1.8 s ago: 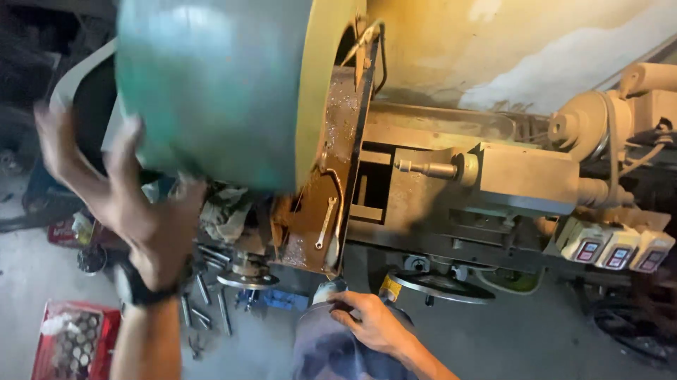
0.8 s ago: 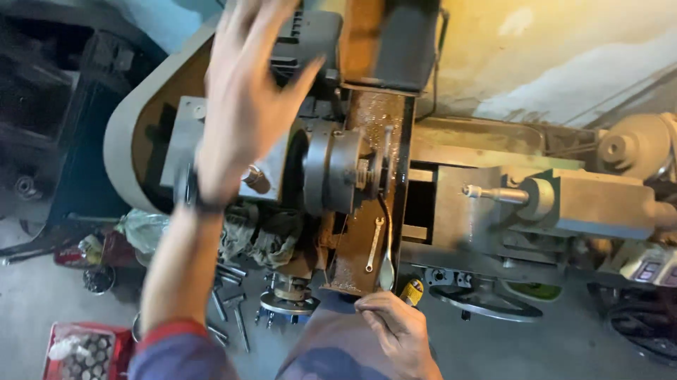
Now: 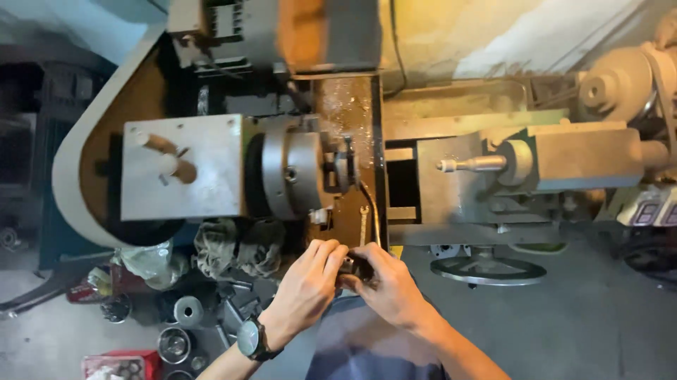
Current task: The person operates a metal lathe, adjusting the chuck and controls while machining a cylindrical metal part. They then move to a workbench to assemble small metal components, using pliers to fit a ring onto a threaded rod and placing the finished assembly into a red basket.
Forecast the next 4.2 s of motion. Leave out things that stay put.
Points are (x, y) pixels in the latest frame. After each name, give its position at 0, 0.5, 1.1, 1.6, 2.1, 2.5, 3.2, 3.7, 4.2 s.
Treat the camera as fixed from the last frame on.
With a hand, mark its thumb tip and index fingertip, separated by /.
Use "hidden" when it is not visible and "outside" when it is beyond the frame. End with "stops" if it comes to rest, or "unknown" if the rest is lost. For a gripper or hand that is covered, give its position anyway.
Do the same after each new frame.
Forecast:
shiny cylindrical plug gauge: (348, 264) (372, 198) (355, 168) (356, 162) (356, 158) (363, 165) (366, 165) hidden hidden
round metal lathe chuck: (294, 172) (299, 157) (297, 151) (299, 150) (300, 150) (306, 150) stops
left hand: (331, 282)/(341, 245) (280, 162)/(272, 135) (273, 149)/(270, 136) (273, 148)/(271, 133) (275, 149)/(275, 133) (362, 208)/(361, 181) (344, 189)/(356, 176) (343, 185)/(352, 173) (345, 183)/(349, 173)
right hand: (344, 279)/(352, 251) (373, 211)/(372, 192) (353, 178)/(355, 160) (351, 176)/(353, 157) (350, 174)/(353, 155) (357, 130)/(325, 146) (336, 127)/(319, 146) (330, 131)/(317, 148) (329, 131)/(319, 144)

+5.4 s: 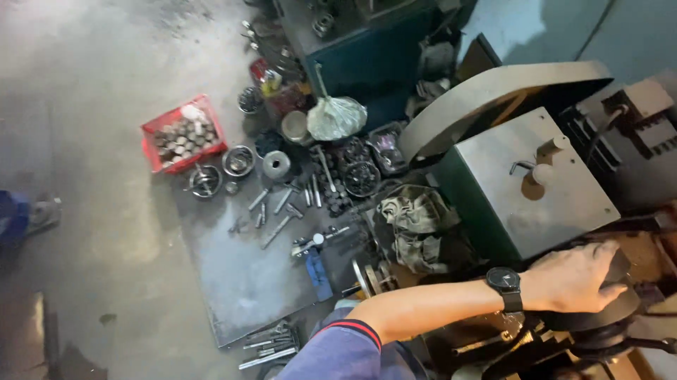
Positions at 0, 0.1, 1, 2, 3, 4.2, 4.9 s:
shiny cylindrical plug gauge: hidden hidden outside hidden hidden hidden (554, 187)
round metal lathe chuck: (592, 301) (585, 302) (637, 300) outside stops
bent metal pry bar: hidden hidden (531, 360) (574, 369) (567, 355) outside outside
left hand: (625, 289)/(616, 244) (621, 282)/(607, 246) (655, 287)/(665, 243) (656, 367)/(672, 353) (641, 364)/(655, 341) outside/(665, 353) (581, 213)/(585, 190)

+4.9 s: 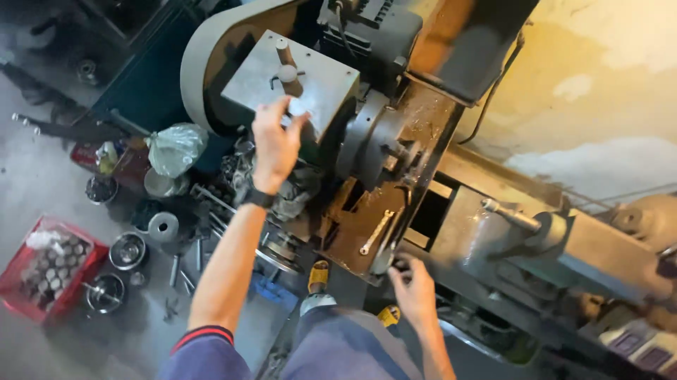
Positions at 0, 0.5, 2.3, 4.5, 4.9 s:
grinding spindle carriage with motor: (613, 262) (613, 262) (613, 262) (527, 257) (512, 243)
left hand: (310, 117)/(298, 101) (304, 112)/(273, 83) unknown
right hand: (391, 273)/(402, 258) (409, 294)/(411, 279) (413, 280)/(419, 270) outside (450, 347)/(454, 341)

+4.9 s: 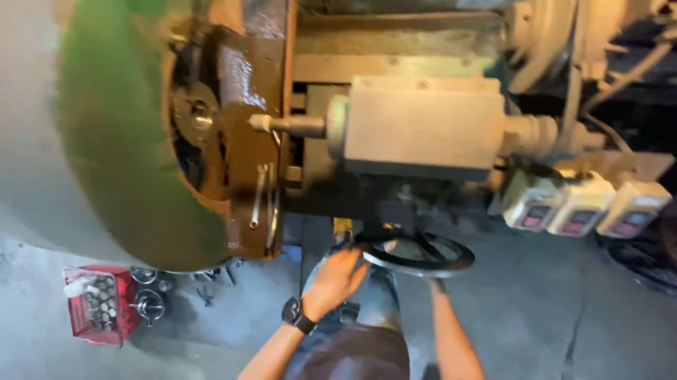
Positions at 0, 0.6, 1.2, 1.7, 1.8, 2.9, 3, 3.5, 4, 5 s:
large spoked handwheel: (413, 253) (424, 275) (425, 277) (430, 294) (430, 294) (430, 294) (430, 294) (423, 248) (429, 252) (411, 263)
grinding spindle carriage with motor: (423, 129) (403, 134) (359, 123) (358, 189) (358, 189) (358, 189) (358, 189) (358, 189) (368, 188) (332, 193)
left hand: (369, 266)/(366, 252) (368, 290)/(365, 273) (412, 308)/(415, 288) (489, 220)/(486, 179) (480, 206)/(481, 172) (470, 258)/(475, 218) (450, 275)/(457, 246) (419, 300)/(431, 289) (420, 307)/(438, 294) (374, 230)/(380, 200)
right hand: (423, 255)/(428, 246) (373, 269)/(375, 269) (462, 268)/(468, 266) (534, 221)/(588, 191) (524, 212)/(589, 187) (582, 230)/(593, 212) (562, 243)/(561, 235) (478, 258)/(472, 263) (483, 262)/(478, 264) (401, 275)/(402, 276)

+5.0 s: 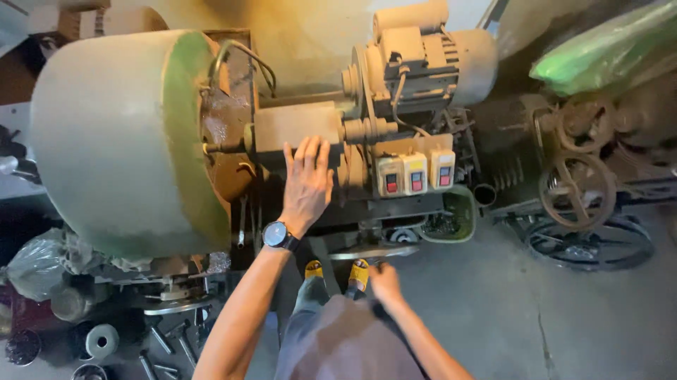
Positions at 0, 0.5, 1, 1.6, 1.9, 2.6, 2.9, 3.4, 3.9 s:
large spoked handwheel: (374, 251) (382, 249) (378, 252) (383, 253) (377, 252) (387, 255) (387, 251) (384, 252) (390, 254)
grinding spindle carriage with motor: (298, 131) (301, 132) (310, 132) (304, 133) (308, 130) (311, 133) (309, 129) (302, 130) (315, 129)
left hand: (328, 173)/(325, 142) (334, 173)/(330, 140) (341, 173)/(339, 140) (339, 174)/(337, 142) (338, 172)/(336, 141) (339, 173)/(338, 142) (338, 171)/(337, 141) (345, 168)/(343, 138) (341, 170)/(338, 141)
right hand: (370, 266)/(372, 269) (341, 272)/(344, 276) (413, 262)/(416, 265) (333, 270)/(337, 279) (377, 270)/(378, 272) (342, 271)/(346, 281) (341, 270)/(344, 275) (419, 263)/(420, 268) (340, 269)/(342, 277)

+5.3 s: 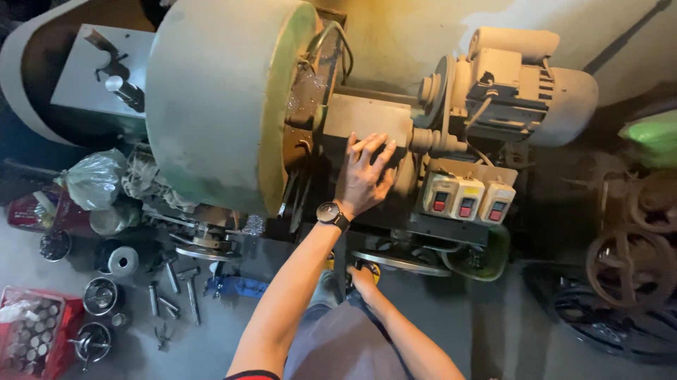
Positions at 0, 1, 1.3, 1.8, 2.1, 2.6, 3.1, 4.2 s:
grinding spindle carriage with motor: (367, 123) (368, 128) (367, 124) (371, 126) (369, 130) (360, 125) (368, 126) (390, 126)
left hand: (389, 172)/(395, 143) (393, 175)/(401, 146) (393, 175)/(402, 144) (395, 177)/(405, 145) (393, 177)/(404, 146) (396, 174)/(406, 144) (406, 184)/(417, 154) (446, 235)/(464, 203)
right hand: (350, 268)/(351, 273) (351, 267)/(350, 274) (366, 272)/(366, 277) (432, 284)/(433, 289) (368, 274)/(368, 280) (362, 273)/(359, 277) (452, 285)/(456, 287) (472, 240)/(492, 211)

